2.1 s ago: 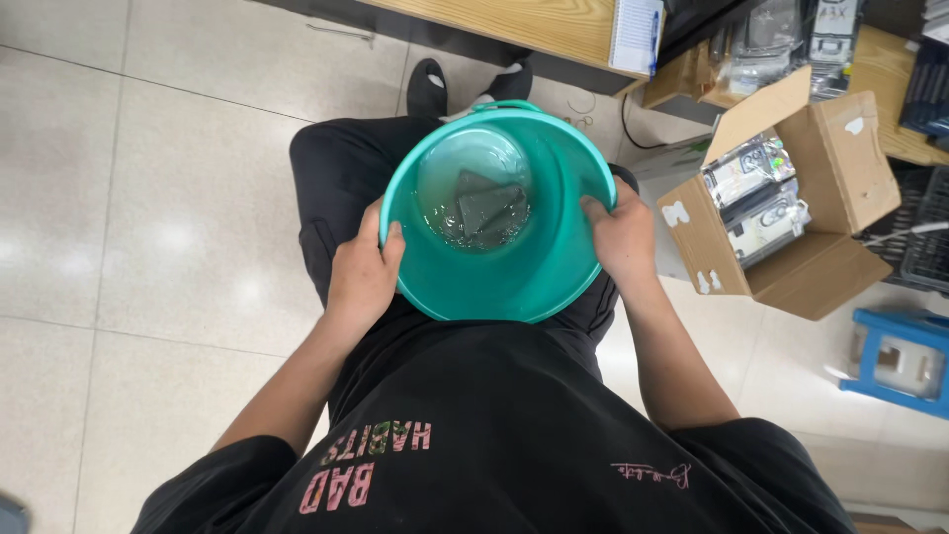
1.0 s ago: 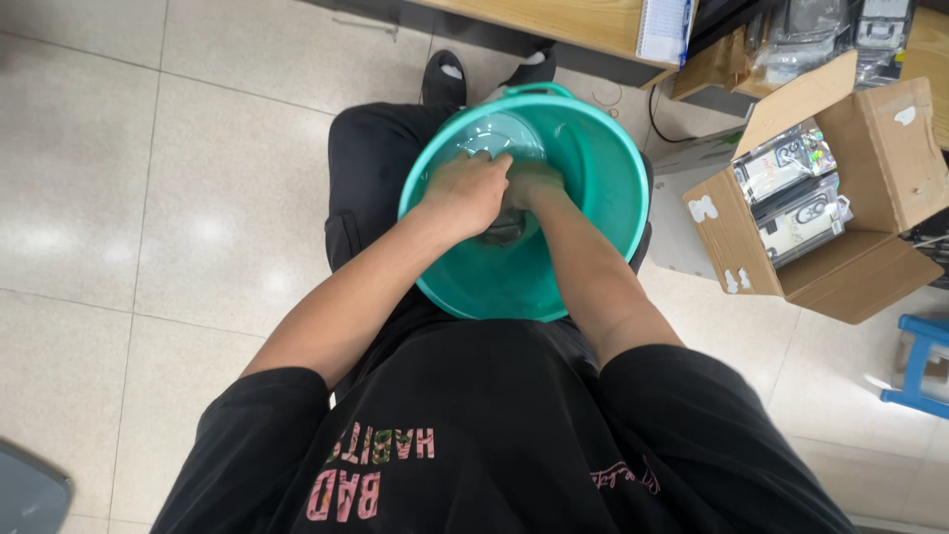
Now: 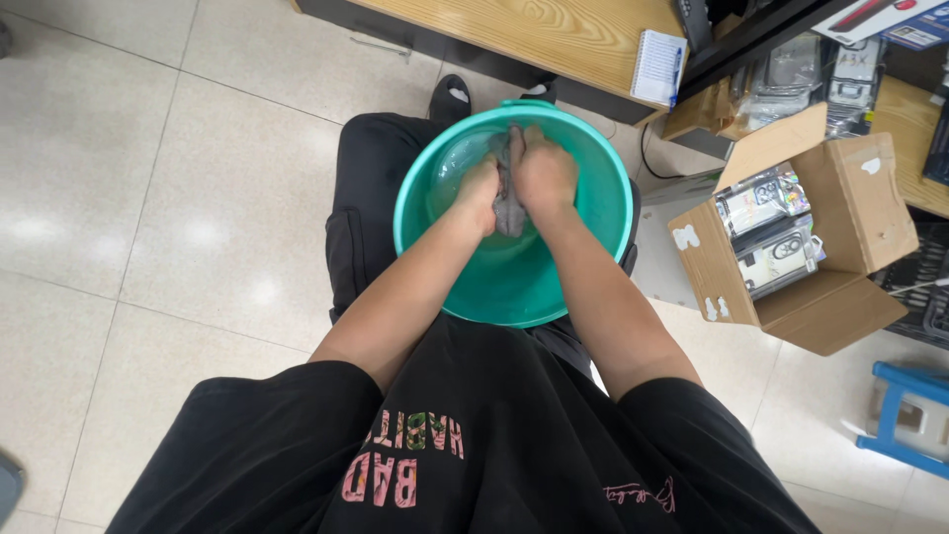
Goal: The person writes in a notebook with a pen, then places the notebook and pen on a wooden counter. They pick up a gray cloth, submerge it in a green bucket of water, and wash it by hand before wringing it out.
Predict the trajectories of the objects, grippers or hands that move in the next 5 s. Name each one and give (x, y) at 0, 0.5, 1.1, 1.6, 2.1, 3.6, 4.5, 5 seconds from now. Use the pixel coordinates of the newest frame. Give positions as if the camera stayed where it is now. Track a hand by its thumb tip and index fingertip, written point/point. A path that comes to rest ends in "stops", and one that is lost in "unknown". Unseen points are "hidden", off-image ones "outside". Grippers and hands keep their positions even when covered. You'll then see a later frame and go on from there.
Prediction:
gray cloth: (509, 190) (487, 207) (486, 155) (491, 214) (478, 191) (499, 199) (469, 175) (492, 191)
left hand: (499, 153)/(514, 173) (490, 149)/(469, 155) (502, 143)/(508, 160) (487, 147)/(456, 152) (490, 131)/(493, 146) (488, 146)/(471, 160) (496, 144)/(497, 169) (491, 146)/(460, 154)
right hand: (510, 140)/(525, 155) (505, 229)/(499, 224) (492, 140)/(505, 166) (493, 227)/(506, 213) (462, 178)/(477, 198) (514, 199)/(523, 183) (468, 155)/(486, 177) (503, 219)/(522, 209)

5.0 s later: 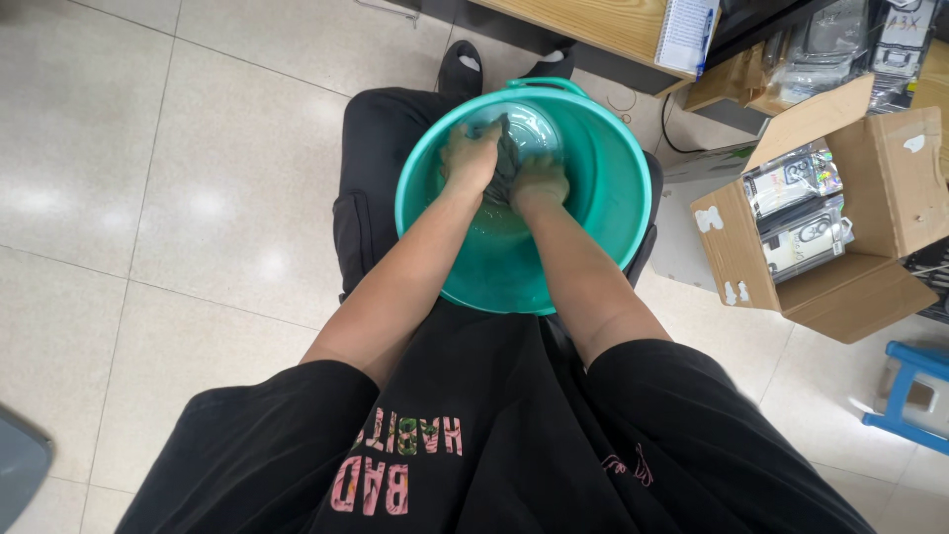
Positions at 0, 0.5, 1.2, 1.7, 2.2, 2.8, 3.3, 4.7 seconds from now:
gray cloth: (504, 166) (481, 134) (500, 193) (480, 129) (506, 150) (501, 154) (512, 164) (507, 169)
left hand: (505, 119)/(471, 127) (521, 121)/(494, 131) (509, 130)/(459, 129) (499, 117)/(495, 134) (499, 102)/(488, 121) (513, 116)/(491, 130) (516, 112)/(514, 142) (517, 127)/(477, 120)
right hand: (515, 195)/(535, 184) (463, 156)/(480, 182) (500, 230)/(507, 203) (468, 151)/(478, 178) (515, 170)/(531, 145) (499, 125)/(498, 136) (523, 130)/(538, 142) (504, 186)/(525, 159)

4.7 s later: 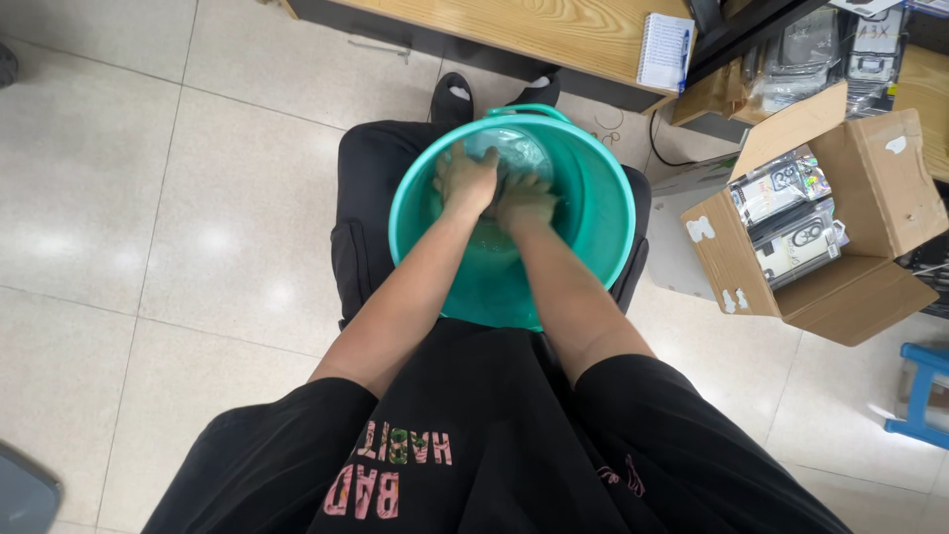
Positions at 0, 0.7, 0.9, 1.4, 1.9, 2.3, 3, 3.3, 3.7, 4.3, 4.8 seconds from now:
gray cloth: (500, 188) (460, 153) (498, 162) (498, 203) (459, 167) (502, 176) (486, 191) (491, 181) (503, 173) (472, 183) (490, 187)
left hand: (506, 148)/(467, 143) (482, 141)/(496, 150) (471, 140)/(494, 163) (497, 142)/(469, 153) (491, 135)/(494, 147) (502, 137)/(465, 150) (488, 151)/(472, 172) (489, 152)/(506, 168) (504, 139)/(457, 145) (508, 132)/(512, 152) (493, 137)/(476, 141)
right hand: (498, 205)/(518, 178) (473, 143)/(493, 164) (514, 136)/(531, 151) (516, 206)/(528, 201) (471, 145)/(487, 166) (495, 175)/(524, 163) (476, 141)/(478, 165) (492, 131)/(508, 149) (507, 196)/(530, 177) (475, 163)/(492, 196) (486, 198)/(521, 194)

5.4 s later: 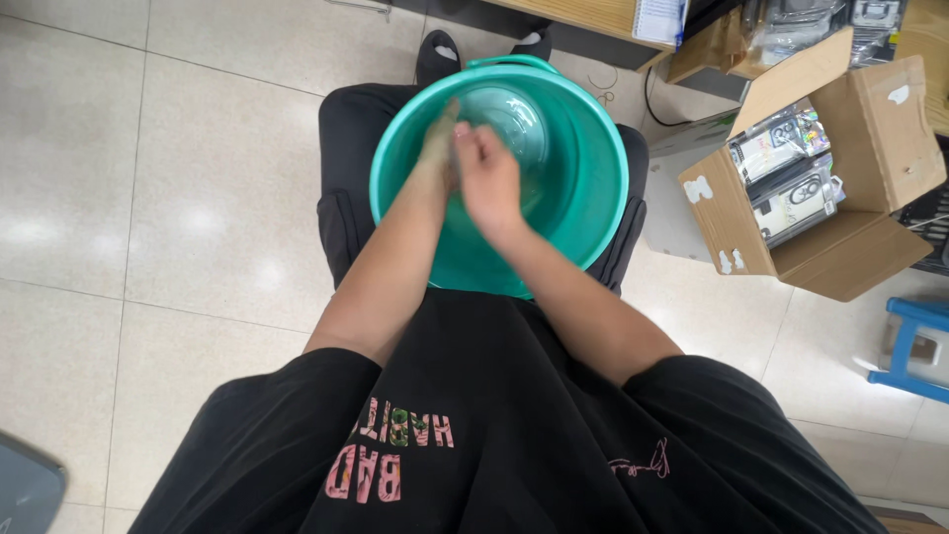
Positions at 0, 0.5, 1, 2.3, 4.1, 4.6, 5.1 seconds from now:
green plastic bucket: (498, 181) (498, 181) (498, 181) (498, 181) (498, 181) (474, 108) outside
gray cloth: (457, 151) (491, 156) (468, 184) hidden (548, 174) (625, 125) (788, 187)
left hand: (465, 114)/(475, 128) (476, 100)/(464, 128) (499, 132)/(490, 147) (556, 170)/(556, 184) (471, 112)/(445, 60) (359, 98)/(380, 90) (148, 51)/(149, 32)
right hand: (462, 137)/(463, 163) (495, 131)/(525, 126) (466, 209)/(471, 190) (493, 118)/(511, 138) (507, 135)/(523, 124) (637, 143)/(648, 109) (828, 182)/(841, 179)

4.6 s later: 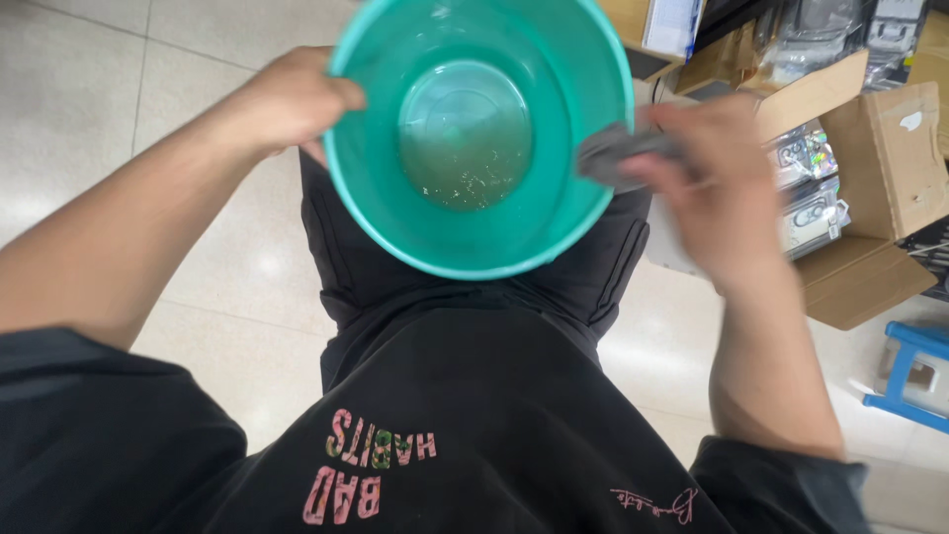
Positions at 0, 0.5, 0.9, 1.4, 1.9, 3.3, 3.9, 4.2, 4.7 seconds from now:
green plastic bucket: (477, 126) outside (203, 25) (266, 32) (273, 30) stops
gray cloth: (630, 153) (793, 216) (753, 251) (731, 223) (805, 246) (657, 118) (549, 61) (559, 39) (523, 46)
left hand: (361, 109)/(383, 101) (149, 52)/(150, 32) (221, 99)/(231, 100) (279, 119)/(274, 108) (301, 154)/(259, 150) (592, 137)/(592, 120) (465, 3)/outside (464, 4)/(455, 7) (527, 28)/(529, 26)
right hand: (642, 171)/(655, 138) (834, 214)/(848, 211) (789, 247)/(804, 244) (762, 217)/(775, 211) (833, 243)/(851, 232) (648, 106)/(676, 34) (657, 90)/(658, 79) (666, 43)/(662, 47) (535, 42)/(540, 31)

